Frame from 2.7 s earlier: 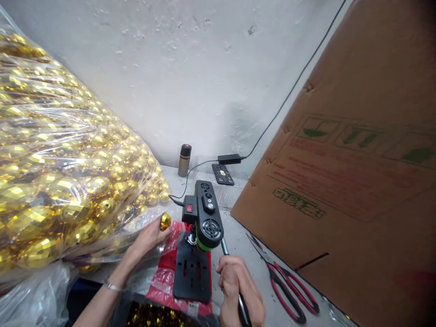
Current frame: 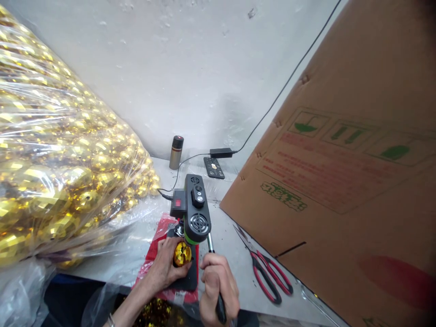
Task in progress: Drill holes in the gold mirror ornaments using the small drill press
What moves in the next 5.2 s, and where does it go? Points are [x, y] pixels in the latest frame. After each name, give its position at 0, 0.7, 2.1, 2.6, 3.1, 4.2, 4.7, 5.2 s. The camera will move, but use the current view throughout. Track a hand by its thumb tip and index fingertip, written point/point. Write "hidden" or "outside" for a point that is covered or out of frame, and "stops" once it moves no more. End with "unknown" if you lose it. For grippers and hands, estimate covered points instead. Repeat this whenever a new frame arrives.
gold mirror ornament: [182, 254] [183, 254] [183, 254] [158, 281] hidden hidden hidden hidden
gold mirror ornament: hidden hidden hidden hidden [141, 218] [179, 254] [181, 255] [183, 256]
left hand: [187, 263]/[186, 246] [187, 263]/[186, 246] [187, 263]/[186, 244] [142, 227]/[145, 222] [150, 222]/[150, 220] [180, 265]/[182, 243] [186, 265]/[184, 247] [185, 267]/[185, 247]

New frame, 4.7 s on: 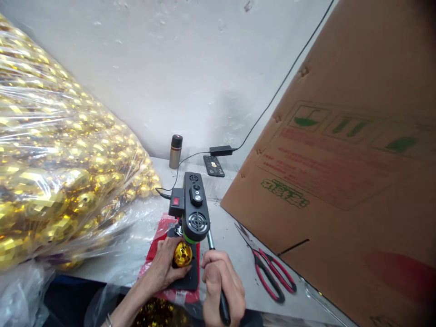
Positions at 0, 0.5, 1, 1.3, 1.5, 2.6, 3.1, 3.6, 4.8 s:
gold mirror ornament: [182, 255] [183, 256] [184, 255] [184, 255] [184, 255] [172, 271] hidden hidden hidden
gold mirror ornament: hidden hidden hidden hidden hidden hidden hidden [127, 216] [177, 251]
left hand: [187, 265]/[185, 247] [186, 267]/[186, 247] [185, 266]/[186, 248] [186, 266]/[185, 250] [186, 266]/[185, 249] [173, 292]/[173, 255] unknown

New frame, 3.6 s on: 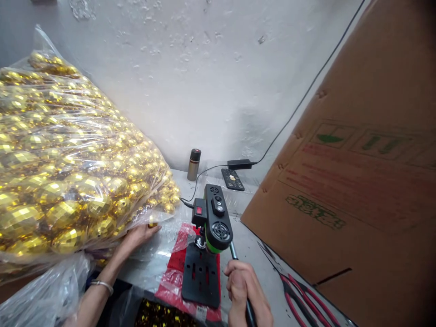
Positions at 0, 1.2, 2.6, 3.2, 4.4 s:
gold mirror ornament: [152, 223] [197, 264] [198, 264] [203, 269] [204, 270]
left hand: [160, 225]/[157, 223] [200, 274]/[197, 251] [201, 276]/[200, 251] [208, 279]/[204, 260] [207, 281]/[207, 259]
right hand: [234, 271]/[225, 290] [238, 275]/[226, 287] [240, 263]/[229, 279] [238, 274]/[226, 288] [237, 286]/[222, 297]

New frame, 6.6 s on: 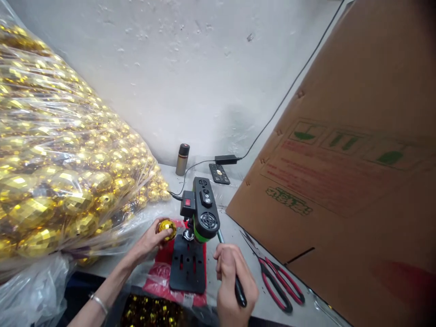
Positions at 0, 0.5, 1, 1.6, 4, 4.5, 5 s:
gold mirror ornament: [167, 230] [185, 256] [188, 254] [190, 258] [176, 284] hidden hidden
drill press lever with black grip: [231, 268] [232, 268] [231, 269] [226, 275] hidden hidden [233, 268]
left hand: [173, 228]/[171, 223] [191, 259]/[187, 245] [192, 259]/[191, 246] [194, 266]/[193, 249] [175, 287]/[174, 256] unknown
right hand: [226, 251]/[214, 268] [226, 248]/[216, 266] [224, 252]/[214, 266] [221, 267]/[210, 282] unknown

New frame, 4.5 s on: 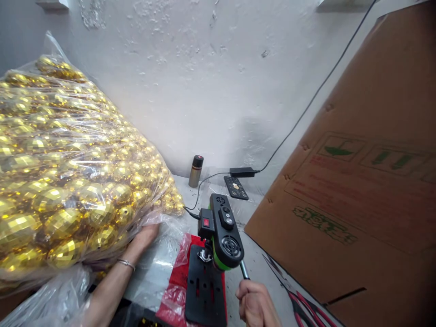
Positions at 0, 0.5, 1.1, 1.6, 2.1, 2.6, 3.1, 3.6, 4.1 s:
gold mirror ornament: hidden [179, 254] [197, 274] [200, 281] [203, 286] [208, 283] stops
drill press lever with black grip: hidden [265, 310] [261, 313] [261, 315] [260, 314] [260, 315] [255, 317] [253, 318] [252, 319]

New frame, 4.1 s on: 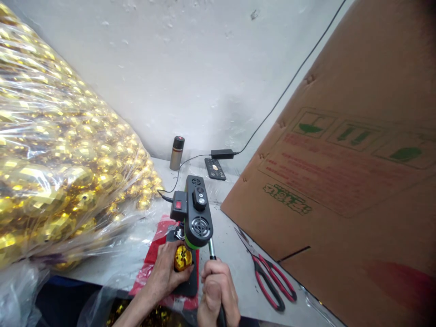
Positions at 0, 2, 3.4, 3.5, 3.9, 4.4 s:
gold mirror ornament: hidden [147, 207] [182, 257] stops
left hand: [189, 265]/[185, 250] [149, 210]/[151, 207] [186, 263]/[184, 247] [187, 263]/[184, 248] [186, 265]/[183, 251] [188, 266]/[184, 253]
right hand: [214, 276]/[198, 292] [219, 259]/[204, 281] [214, 270]/[204, 290] [215, 271]/[205, 293] [214, 279]/[199, 292] [215, 280]/[199, 293]

